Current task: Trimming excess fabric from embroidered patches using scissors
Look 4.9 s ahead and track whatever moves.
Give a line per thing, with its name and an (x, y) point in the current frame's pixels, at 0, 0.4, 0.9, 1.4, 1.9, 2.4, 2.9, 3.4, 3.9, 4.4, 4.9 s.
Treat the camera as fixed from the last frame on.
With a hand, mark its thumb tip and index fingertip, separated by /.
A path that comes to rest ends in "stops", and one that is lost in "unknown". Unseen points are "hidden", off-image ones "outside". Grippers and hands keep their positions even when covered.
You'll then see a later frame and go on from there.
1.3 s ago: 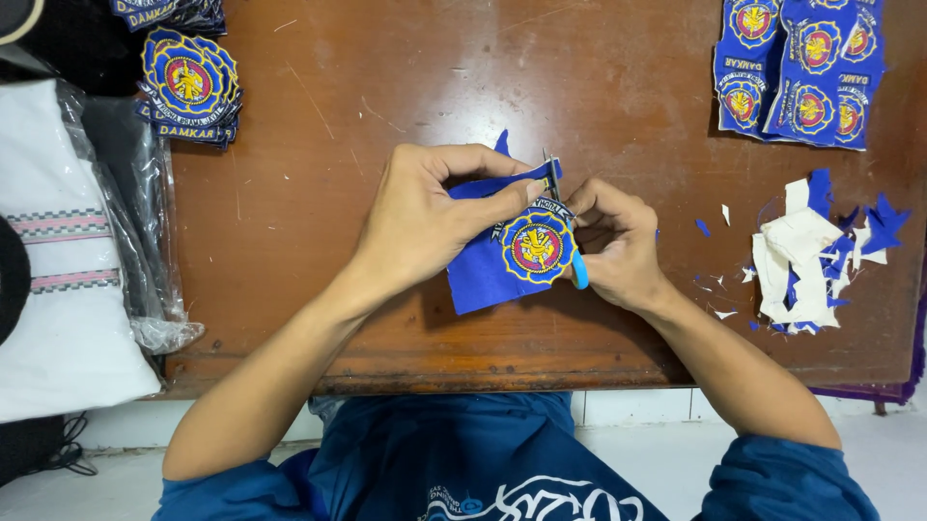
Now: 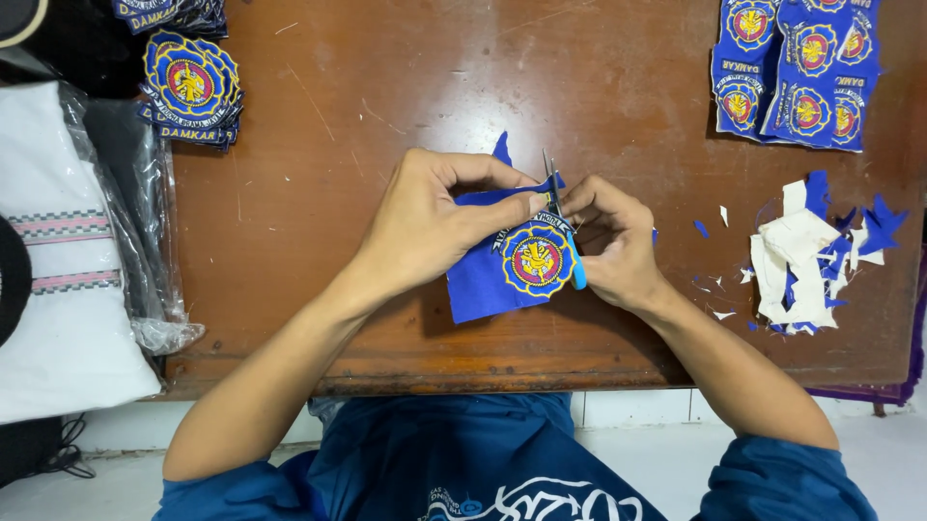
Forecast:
blue fabric with embroidered patch: (507, 253) (506, 253) (504, 237) (538, 151) (511, 137) (467, 110) (494, 120) (494, 121) (491, 120) (491, 126) (484, 131)
blue-handled scissors: (565, 227) (565, 216) (612, 179) (669, 157) (638, 172) (566, 214) (565, 219) (565, 222) (562, 223) stops
left hand: (542, 202)/(542, 193) (540, 203)/(545, 190) (542, 217)/(540, 156) (572, 178)/(556, 154) (570, 184)/(551, 179) (530, 155)/(500, 130) (546, 180)/(522, 144) (544, 181)/(520, 146) (543, 178)/(519, 149) (545, 183)/(522, 153) (546, 174)/(515, 146)
right hand: (535, 254)/(563, 225) (536, 242)/(573, 224) (562, 217)/(607, 190) (606, 160)/(649, 149) (574, 188)/(609, 167) (532, 272)/(550, 215) (538, 276)/(560, 221) (534, 272)/(559, 224) (531, 269)/(556, 227) stops

